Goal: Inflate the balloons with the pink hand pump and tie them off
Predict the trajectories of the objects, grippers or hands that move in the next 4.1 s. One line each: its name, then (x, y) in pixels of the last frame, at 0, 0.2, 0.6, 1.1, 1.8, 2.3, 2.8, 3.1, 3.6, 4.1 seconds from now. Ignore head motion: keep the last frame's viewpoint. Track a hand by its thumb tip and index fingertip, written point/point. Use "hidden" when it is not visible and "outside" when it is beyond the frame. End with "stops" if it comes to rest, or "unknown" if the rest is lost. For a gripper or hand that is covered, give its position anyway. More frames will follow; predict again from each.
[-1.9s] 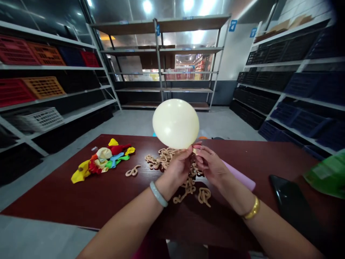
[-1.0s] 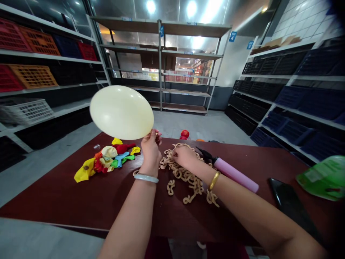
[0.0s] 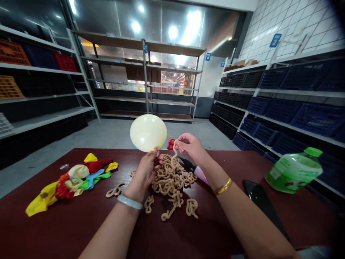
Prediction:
cream inflated balloon: (148, 133) (161, 136) (158, 141) (167, 135) (177, 138) (193, 139) (186, 135) (174, 136) (176, 136) (172, 136)
short beige string: (175, 148) (176, 151) (165, 158) (167, 159) (165, 163) (165, 166) (168, 161) (167, 158) (170, 166) (170, 164)
left hand: (160, 149)/(159, 155) (168, 152)/(166, 158) (169, 155)/(169, 156) (172, 153)/(169, 159) (178, 157)/(173, 161) (179, 164)/(172, 167) (172, 155)/(167, 162) (168, 152)/(168, 160) (171, 155)/(173, 161) (172, 161)/(173, 165)
right hand: (176, 143)/(178, 142) (175, 146)/(174, 146) (166, 164)/(163, 166) (171, 159)/(170, 161) (181, 150)/(175, 158) (171, 165)/(167, 162) unknown

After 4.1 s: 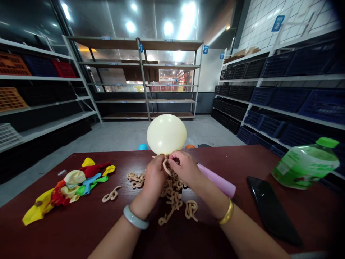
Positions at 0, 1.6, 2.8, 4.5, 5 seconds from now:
cream inflated balloon: (167, 135) (165, 129) (173, 134) (166, 148) (166, 148)
yellow balloon: (88, 162) (88, 162) (88, 162) (88, 162) (97, 151)
left hand: (168, 162)/(168, 165) (169, 161)/(171, 162) (186, 164)/(180, 176) (162, 157)/(164, 160) unknown
right hand: (170, 160)/(170, 163) (166, 160)/(169, 162) (182, 146)/(181, 148) (145, 142)/(146, 141) unknown

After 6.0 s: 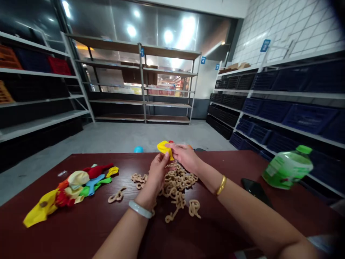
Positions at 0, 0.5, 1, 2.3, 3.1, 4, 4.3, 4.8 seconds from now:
yellow balloon: (164, 149) (179, 156) (176, 157) (158, 157) (150, 156) (155, 152) stops
pink hand pump: (216, 182) (216, 182) (216, 182) (207, 181) (187, 173) (188, 174) (188, 175) (187, 178)
left hand: (169, 153)/(169, 154) (189, 171)/(185, 169) (188, 169)/(186, 166) (161, 155)/(164, 153) (156, 152)/(159, 152) (163, 152)/(164, 150) (165, 153)/(165, 153) (168, 152)/(169, 153)
right hand: (171, 145)/(167, 147) (194, 152)/(188, 152) (191, 157)/(183, 158) (196, 177)/(198, 165) (185, 177)/(187, 170) (185, 178)/(183, 169) (185, 178)/(185, 170) (183, 179)/(181, 169)

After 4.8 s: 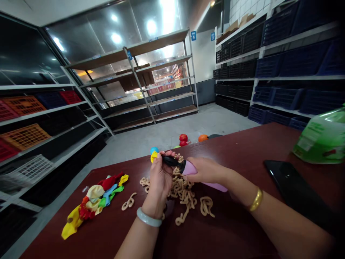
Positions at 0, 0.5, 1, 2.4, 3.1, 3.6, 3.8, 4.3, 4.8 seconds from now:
yellow balloon: (154, 156) (120, 155) (123, 149) (133, 157) (130, 160) (125, 153) (132, 153) (126, 151) (123, 158)
pink hand pump: (196, 172) (190, 173) (186, 172) (185, 172) (191, 167) (188, 171) (189, 170) (187, 169) (189, 172)
left hand: (161, 153)/(164, 154) (134, 152)/(136, 157) (136, 154)/(141, 156) (155, 157)/(155, 162) (155, 158)/(156, 162) (146, 155)/(147, 155) (154, 156)/(156, 157) (150, 153)/(150, 157) (150, 157)/(151, 160)
right hand: (186, 178)/(183, 166) (187, 182)/(187, 168) (180, 180)/(185, 169) (179, 181)/(185, 168) (186, 172)/(189, 163) (184, 176)/(187, 167) (185, 176)/(189, 167) (182, 177)/(186, 167) (187, 180)/(189, 170)

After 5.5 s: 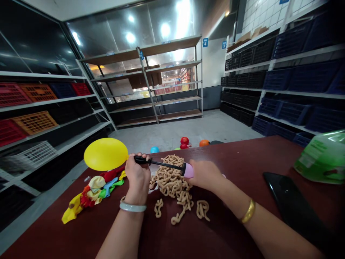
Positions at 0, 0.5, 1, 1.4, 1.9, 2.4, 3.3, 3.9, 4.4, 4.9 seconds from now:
yellow balloon: (106, 154) (137, 151) (110, 155) (142, 149) (107, 159) (143, 147) (137, 152) (101, 162) (135, 149) (98, 160)
left hand: (137, 153)/(135, 155) (166, 156)/(165, 161) (140, 155)/(139, 158) (164, 158)/(167, 163) (137, 155)/(137, 158) (165, 158)/(169, 162) (164, 158)/(166, 162) (133, 155)/(132, 158) (164, 158)/(166, 163) (129, 153)/(132, 158)

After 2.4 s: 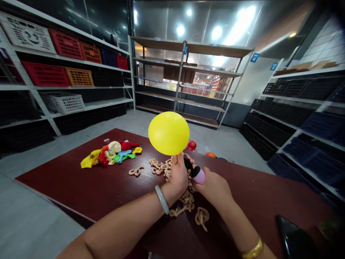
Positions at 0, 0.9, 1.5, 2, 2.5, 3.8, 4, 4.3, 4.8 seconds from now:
yellow balloon: (169, 133) (162, 134) (130, 129) (162, 131) (129, 127) (151, 127) (159, 131) (152, 124) (155, 130)
left hand: (185, 151)/(186, 156) (185, 151)/(184, 155) (156, 136)/(155, 139) (185, 151)/(184, 156) (155, 133)/(155, 138) (174, 145)/(173, 149) (185, 152)/(184, 157) (173, 143)/(173, 146) (177, 148)/(176, 152)

